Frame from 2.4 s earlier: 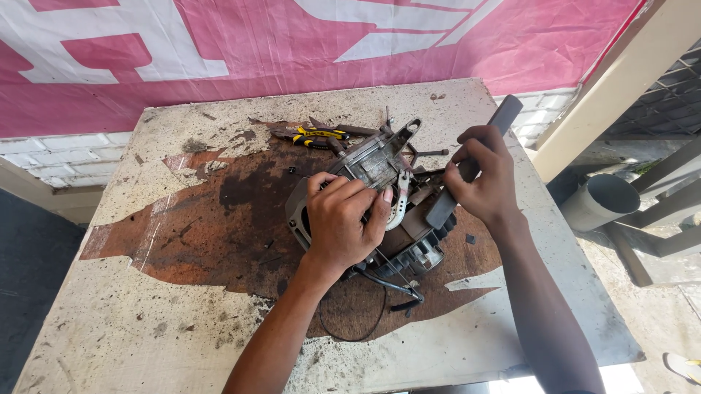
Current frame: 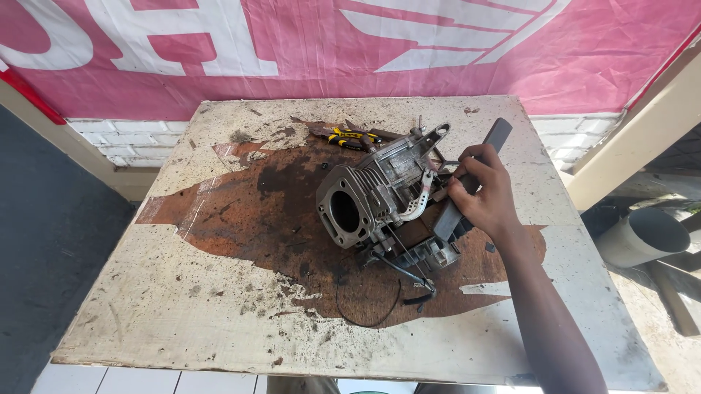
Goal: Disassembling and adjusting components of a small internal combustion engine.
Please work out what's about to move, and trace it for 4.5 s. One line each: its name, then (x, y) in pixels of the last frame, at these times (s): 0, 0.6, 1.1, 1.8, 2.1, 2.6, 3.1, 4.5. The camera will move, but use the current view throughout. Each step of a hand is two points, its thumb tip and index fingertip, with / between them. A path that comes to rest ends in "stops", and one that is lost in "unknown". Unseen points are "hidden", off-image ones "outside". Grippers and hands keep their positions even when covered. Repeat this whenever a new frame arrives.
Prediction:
left hand: (500, 373)/(494, 373) outside outside (377, 261)/(351, 209) (374, 258)/(338, 241) (416, 217)/(400, 185) (407, 199)/(395, 198) (404, 175)/(392, 196)
right hand: (451, 181)/(455, 181) (453, 181)/(455, 181) (452, 181)/(455, 182) (456, 183)/(458, 184) (456, 183)/(458, 182) (455, 181)/(457, 180) (447, 187)/(451, 183) (436, 188)/(443, 164)

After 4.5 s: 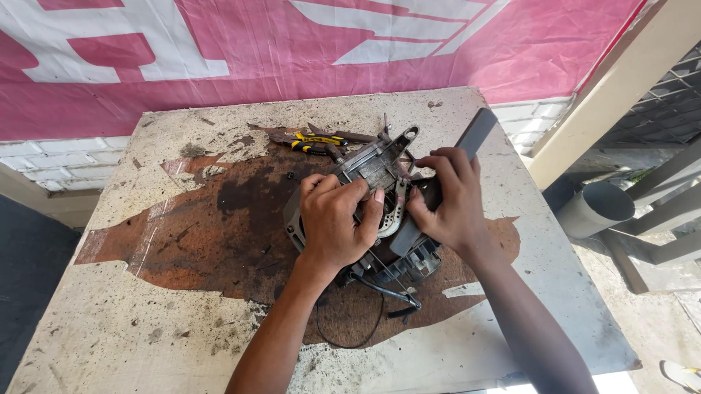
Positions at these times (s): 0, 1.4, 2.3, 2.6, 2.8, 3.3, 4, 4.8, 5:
left hand: (378, 189)/(366, 211) (378, 190)/(366, 210) (387, 196)/(377, 208) (342, 186)/(347, 175) (336, 243)/(331, 176) (313, 195)/(360, 153) (317, 199)/(341, 180) (336, 239)/(337, 242) (335, 236)/(337, 241)
right hand: (412, 195)/(416, 168) (410, 199)/(407, 175) (422, 200)/(417, 174) (417, 199)/(410, 177) (417, 199)/(408, 177) (419, 197)/(412, 174) (434, 189)/(424, 177) (437, 189)/(427, 182) (436, 193)/(426, 183)

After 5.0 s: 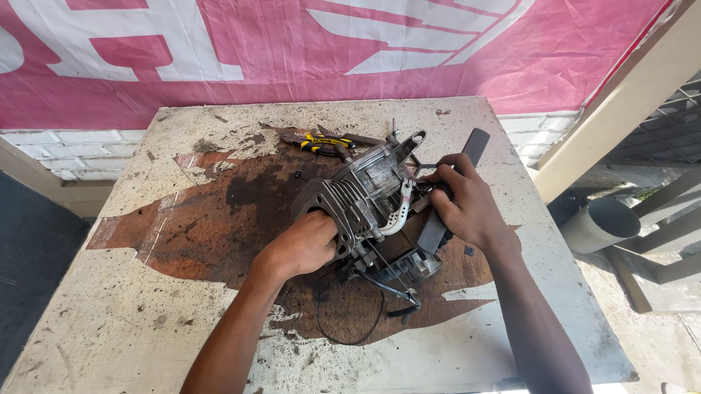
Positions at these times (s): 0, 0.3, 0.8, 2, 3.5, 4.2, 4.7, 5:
long grey flat sharpening stone: (453, 192) (453, 191) (449, 192) (448, 196) (448, 185) (458, 183) (447, 187) (462, 179)
left hand: (336, 234)/(338, 239) (338, 235)/(337, 243) (340, 232)/(336, 247) (346, 237)/(331, 251) (370, 174)/(368, 194) stops
right hand: (436, 195)/(427, 185) (435, 196)/(427, 186) (431, 197)/(422, 186) (431, 199)/(423, 187) (422, 187)/(422, 171) (425, 185)/(427, 163) (416, 196)/(418, 169) (428, 182)/(434, 157)

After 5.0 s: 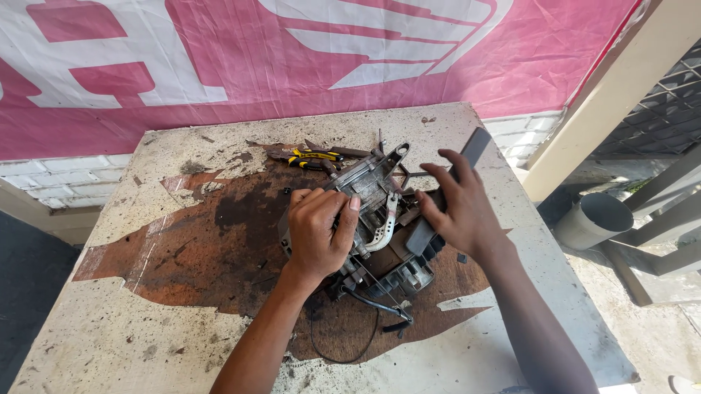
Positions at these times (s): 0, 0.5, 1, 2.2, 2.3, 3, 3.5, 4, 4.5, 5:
long grey flat sharpening stone: (449, 190) (434, 200) (434, 199) (432, 204) (432, 202) (464, 182) (460, 185) (463, 188) (459, 188) (457, 187)
left hand: (352, 195)/(355, 215) (351, 195)/(354, 215) (353, 196)/(355, 216) (348, 193)/(354, 214) (348, 193)/(354, 213) (335, 194)/(357, 212) (344, 192)/(358, 214) stops
right hand: (414, 196)/(420, 169) (400, 202)/(405, 174) (401, 211)/(401, 177) (393, 219)/(397, 181) (394, 220)/(396, 180) (431, 191)/(442, 158) (425, 192)/(435, 160) (433, 198)/(432, 168) (427, 202)/(432, 160) (427, 198)/(437, 155)

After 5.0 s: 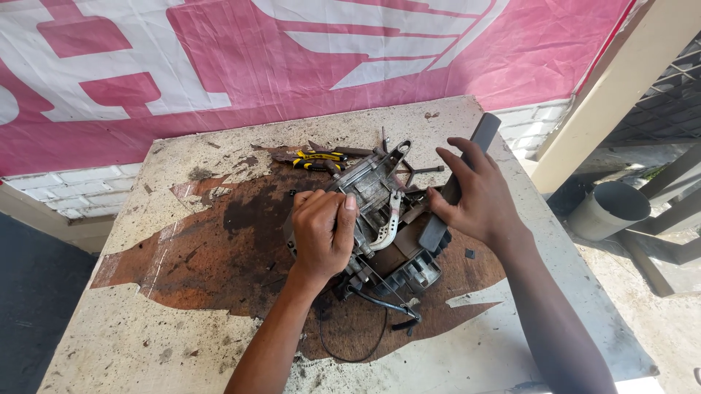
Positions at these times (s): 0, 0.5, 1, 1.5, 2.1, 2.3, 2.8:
long grey flat sharpening stone: (459, 183) (454, 186) (446, 193) (433, 201) (442, 195) (456, 186) (441, 197)
right hand: (429, 196)/(438, 152) (419, 201)/(427, 155) (415, 207)/(419, 159) (402, 213)/(405, 168) (413, 207)/(414, 166) (420, 201)/(422, 158) (412, 215)/(407, 173)

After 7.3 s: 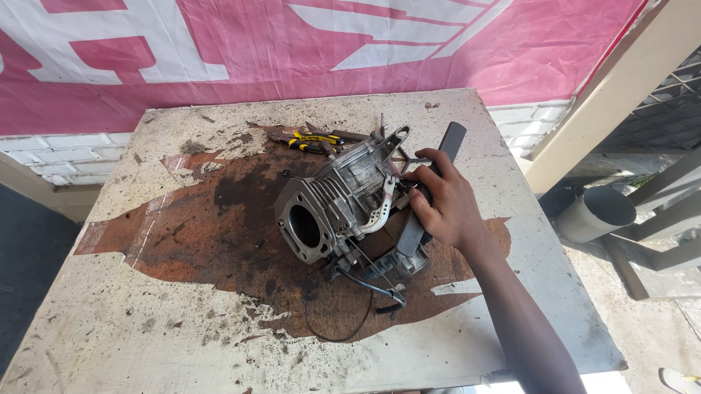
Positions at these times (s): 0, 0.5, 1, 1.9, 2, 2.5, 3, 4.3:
long grey flat sharpening stone: (430, 188) (430, 190) (430, 186) (477, 195) (468, 199) (442, 209) (442, 215) (466, 197)
right hand: (411, 195)/(406, 183) (410, 195)/(406, 183) (412, 194)/(407, 179) (460, 178)/(468, 189) (446, 182)/(457, 191) (414, 192)/(443, 170) (410, 206)/(432, 205) (443, 186)/(455, 188)

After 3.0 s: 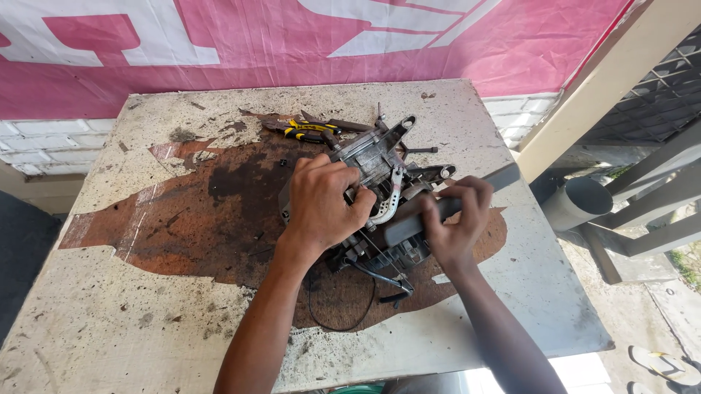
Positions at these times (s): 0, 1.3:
long grey flat sharpening stone: (452, 205) (474, 186)
left hand: (362, 190)/(351, 199) (363, 175)/(358, 193)
right hand: (421, 196)/(441, 195) (452, 175)/(463, 177)

